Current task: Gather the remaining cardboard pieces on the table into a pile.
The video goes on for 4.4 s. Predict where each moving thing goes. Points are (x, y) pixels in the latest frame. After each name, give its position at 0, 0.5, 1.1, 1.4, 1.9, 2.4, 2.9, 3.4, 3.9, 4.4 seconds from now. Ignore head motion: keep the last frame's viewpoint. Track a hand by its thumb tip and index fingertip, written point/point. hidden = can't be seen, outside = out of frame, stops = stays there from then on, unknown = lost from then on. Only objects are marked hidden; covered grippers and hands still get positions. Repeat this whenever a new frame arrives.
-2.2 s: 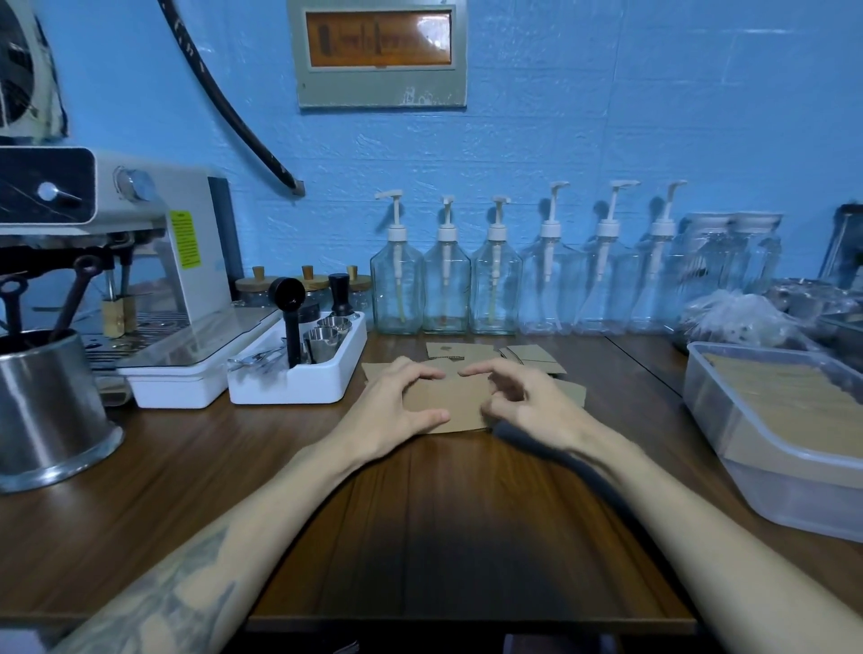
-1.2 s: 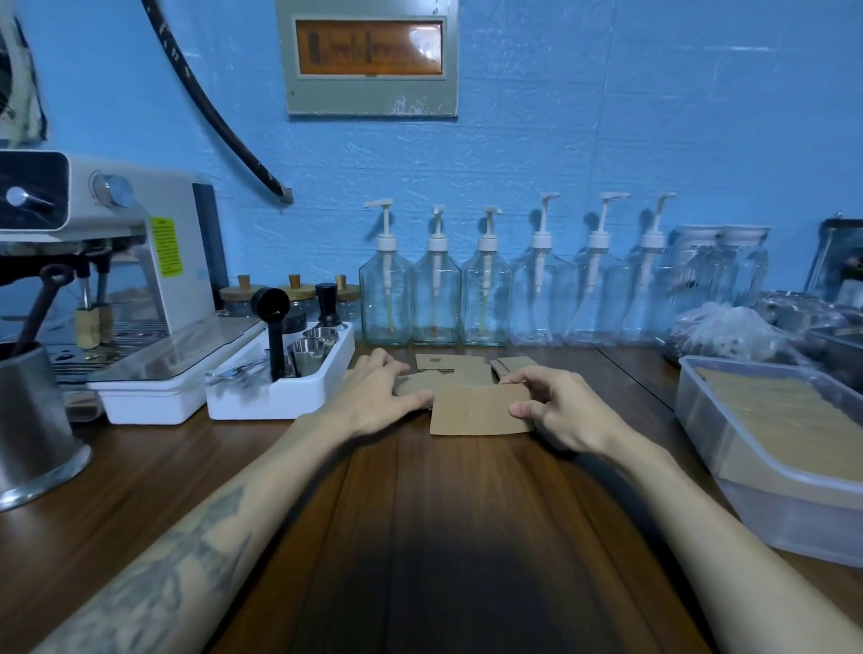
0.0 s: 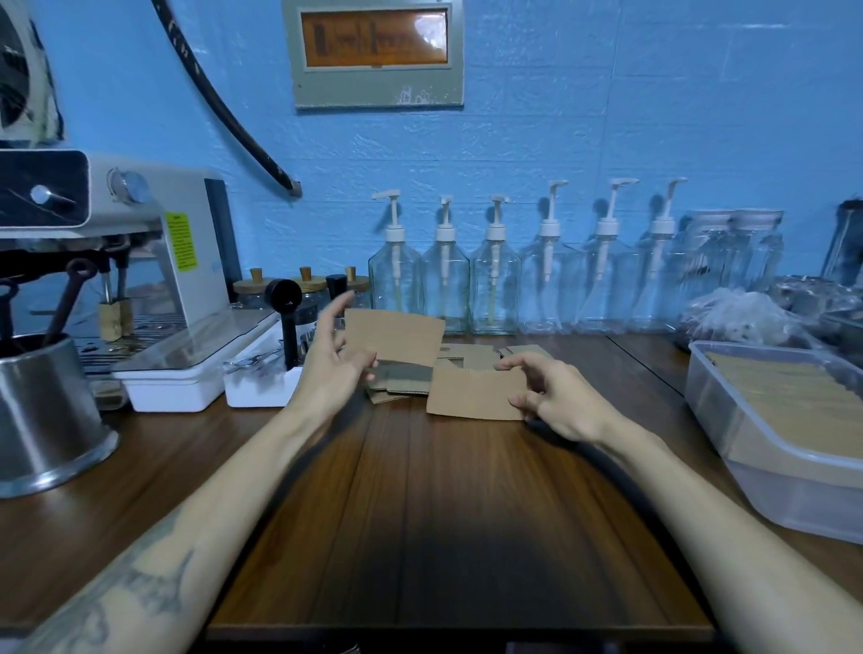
stack of brown cardboard sleeves: (477, 392) (484, 402) (460, 398) (460, 399) (460, 401) (473, 397) (477, 394) (480, 394) (475, 394) (483, 401)
brown cardboard sleeve: (394, 336) (450, 393) hidden hidden hidden hidden hidden hidden hidden hidden
brown cardboard sleeve: (401, 375) (401, 375) (401, 375) (401, 375) (401, 375) (401, 375) (415, 377) (409, 379) (396, 326) (447, 369)
left hand: (370, 348)/(351, 295) (450, 384)/(457, 367) (458, 404)/(458, 368) (455, 401)/(458, 365) (454, 407)/(450, 371) (390, 338)/(390, 332) (417, 385)/(398, 363) (403, 381)/(394, 368) (376, 319)/(349, 300) (452, 377)/(436, 334)
right hand: (516, 392)/(500, 367) (519, 402)/(488, 372) (492, 406)/(465, 369) (480, 395)/(466, 362) (482, 395)/(465, 366) (508, 392)/(491, 372) (510, 390)/(495, 370) (514, 389)/(497, 371) (515, 390)/(493, 367) (516, 394)/(488, 367)

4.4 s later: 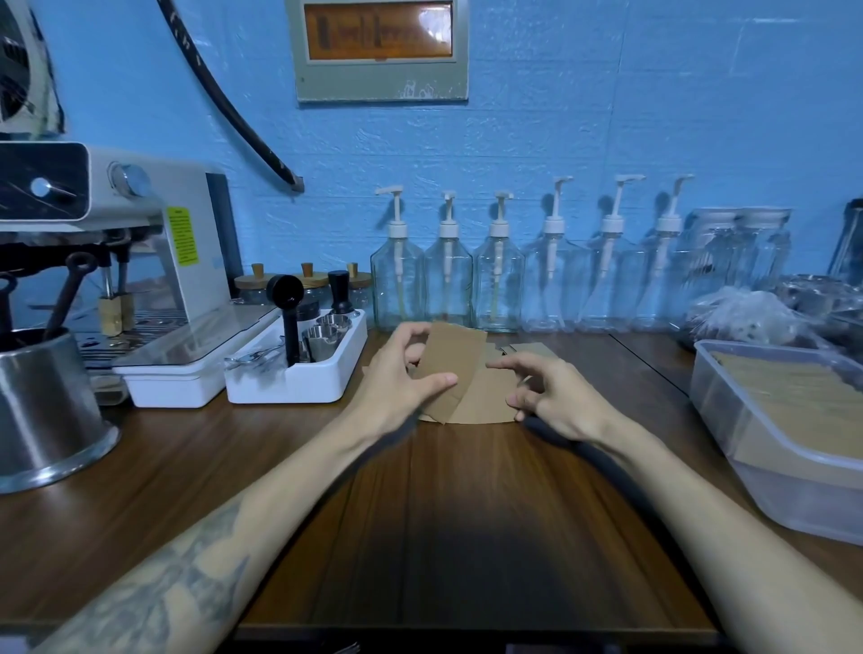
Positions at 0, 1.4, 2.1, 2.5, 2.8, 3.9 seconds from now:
stack of brown cardboard sleeves: (485, 399) (462, 395) (479, 390) (478, 390) (477, 390) (470, 399)
brown cardboard sleeve: (392, 374) (392, 374) (421, 370) (417, 373) (414, 373) (441, 399)
left hand: (454, 375)/(438, 331) (456, 399)/(451, 369) (414, 373)/(397, 351) (418, 387)/(402, 364) (409, 394)/(406, 352) (455, 395)/(455, 372)
right hand: (519, 392)/(491, 365) (484, 393)/(467, 362) (513, 387)/(494, 364) (514, 387)/(494, 365) (512, 387)/(492, 364) (503, 392)/(486, 368)

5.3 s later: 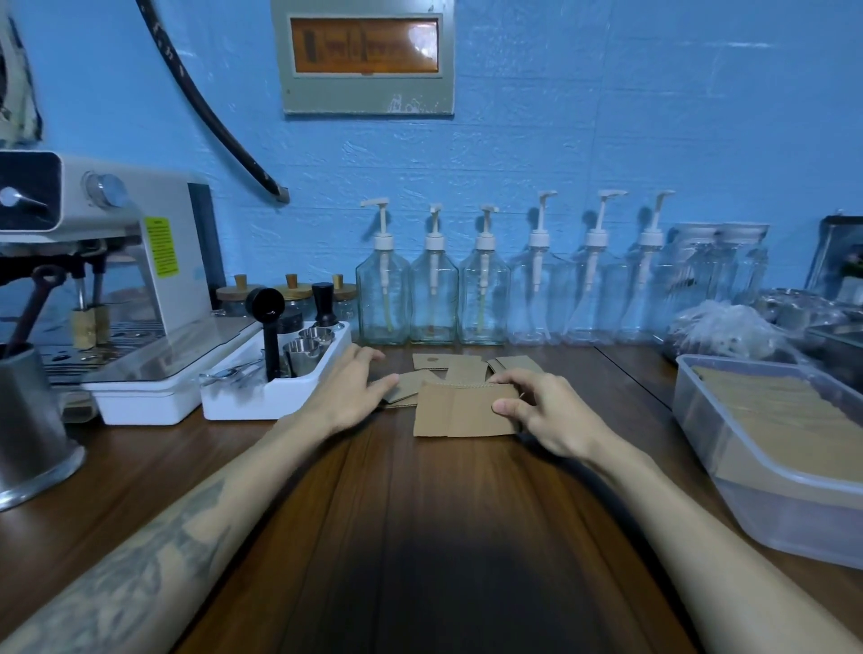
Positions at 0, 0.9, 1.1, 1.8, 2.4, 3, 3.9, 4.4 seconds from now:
stack of brown cardboard sleeves: (465, 410) (455, 413) (453, 412) (447, 415) (442, 416) (446, 414) (459, 412) (455, 414)
brown cardboard sleeve: (409, 384) (382, 363) (354, 372) (418, 418) hidden hidden hidden hidden
brown cardboard sleeve: hidden (381, 401) (381, 401) hidden hidden hidden (388, 393) (399, 387)
left hand: (397, 373)/(382, 357) (353, 374)/(362, 359) (339, 349)/(324, 339) (439, 416)/(425, 361) (444, 427)/(437, 384) (418, 375)/(415, 364) (391, 408)/(376, 360) (408, 362)/(401, 337)
right hand: (495, 400)/(486, 385) (483, 401)/(477, 385) (481, 402)/(474, 384) (475, 406)/(461, 383) (462, 389)/(449, 365) (475, 411)/(458, 381) (490, 406)/(473, 378) (484, 404)/(466, 375)

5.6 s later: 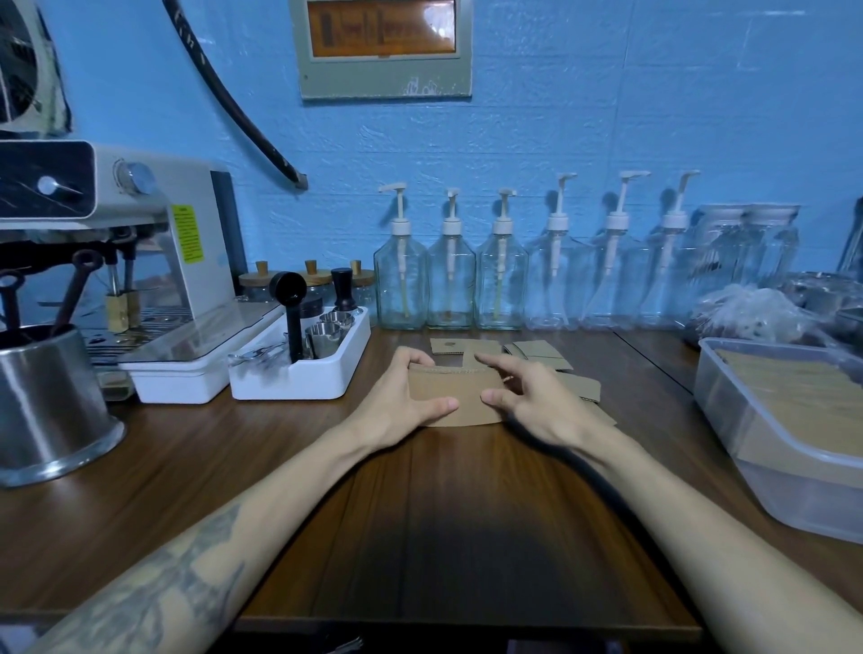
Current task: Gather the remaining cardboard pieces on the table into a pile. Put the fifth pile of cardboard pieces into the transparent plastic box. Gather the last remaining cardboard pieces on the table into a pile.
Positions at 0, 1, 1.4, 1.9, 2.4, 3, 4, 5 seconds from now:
stack of brown cardboard sleeves: (457, 396) (454, 400) (455, 402) (577, 341) outside (812, 436) hidden hidden
small stack of brown cardboard sleeves: hidden hidden hidden hidden (508, 392) (508, 392) hidden (484, 389)
brown cardboard sleeve: hidden hidden hidden hidden (570, 385) (570, 385) (570, 385) (526, 386)
left hand: (458, 400)/(432, 365) (452, 408)/(441, 375) (451, 418)/(432, 354) (533, 416)/(523, 369) (712, 387)/(696, 381) (749, 404)/(739, 395) (570, 359)/(566, 354) (491, 395)/(488, 376)
right hand: (480, 391)/(473, 349) (462, 389)/(457, 364) (464, 391)/(459, 378) (598, 330)/(594, 318) outside (837, 440)/(825, 422) (704, 350)/(704, 319) (533, 395)/(553, 397)

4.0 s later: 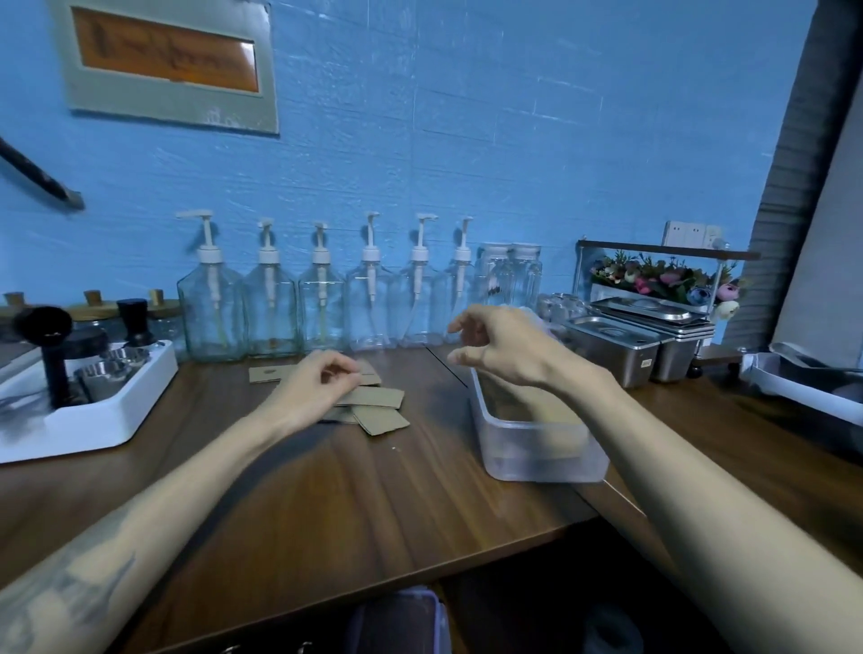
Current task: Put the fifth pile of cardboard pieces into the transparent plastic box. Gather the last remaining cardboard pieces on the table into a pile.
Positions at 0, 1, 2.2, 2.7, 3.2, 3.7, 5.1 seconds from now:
small stack of brown cardboard sleeves: hidden (294, 411) (288, 402) (267, 406) (271, 406) (280, 414) (247, 406)
brown cardboard sleeve: (371, 396) (337, 404) (345, 404) (349, 408) (357, 384) (315, 373) hidden
brown cardboard sleeve: (380, 418) (380, 418) (380, 418) (380, 418) (380, 418) (380, 418) (334, 410)
left hand: (362, 374)/(361, 370) (301, 416)/(301, 399) (256, 395)/(261, 391) (229, 410)/(239, 394) (236, 422)/(242, 386) (248, 424)/(256, 403) (218, 408)/(216, 399)
right hand: (449, 357)/(452, 333) (343, 410)/(361, 410) (338, 410)/(348, 389) (349, 423)/(360, 390) (374, 375)/(364, 355) (337, 366)/(327, 344) (333, 411)/(352, 387)

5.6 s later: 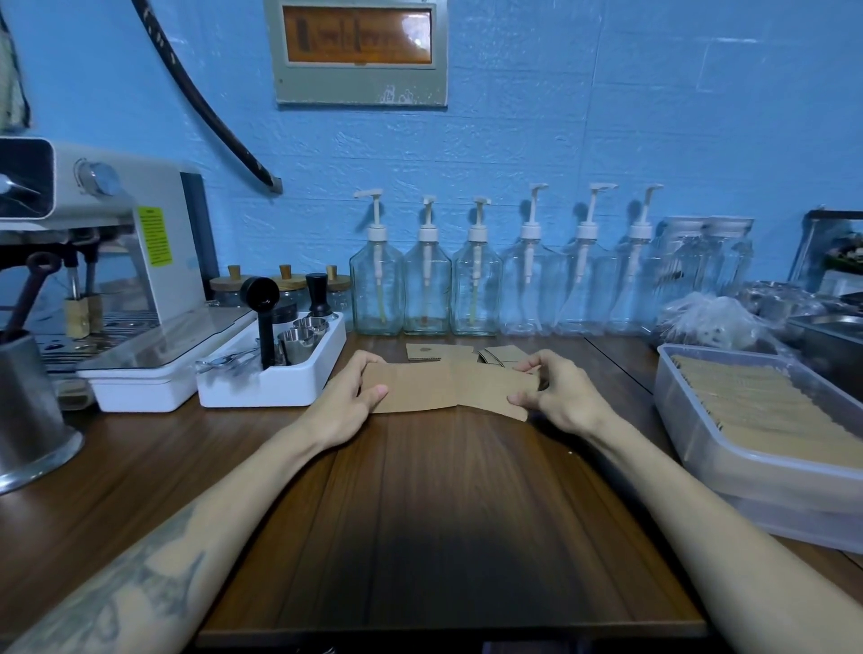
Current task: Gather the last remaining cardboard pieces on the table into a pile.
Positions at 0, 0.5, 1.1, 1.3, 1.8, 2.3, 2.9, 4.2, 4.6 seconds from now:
small stack of brown cardboard sleeves: (411, 386) (417, 385) (413, 386) (427, 391) (442, 397) (432, 392) (414, 382) stops
brown cardboard sleeve: (495, 390) (490, 345) (473, 374) (451, 391) hidden hidden hidden hidden hidden
brown cardboard sleeve: (507, 355) (507, 355) (507, 355) (507, 355) (507, 355) (507, 355) (503, 359) (457, 325) (426, 392)
left hand: (385, 383)/(386, 370) (391, 391)/(391, 373) (391, 393)/(394, 369) (402, 412)/(405, 372) (424, 398)/(418, 378) (417, 394)/(407, 378) (397, 386)/(387, 367) (393, 397)/(385, 368) (406, 388)/(392, 372)
right hand: (507, 400)/(519, 374) (527, 348)/(533, 328) (476, 384)/(474, 334) (481, 393)/(460, 367) (472, 384)/(467, 341) (457, 379)/(445, 372) (501, 376)/(513, 371) (499, 326)/(493, 327) (449, 377)/(442, 366)

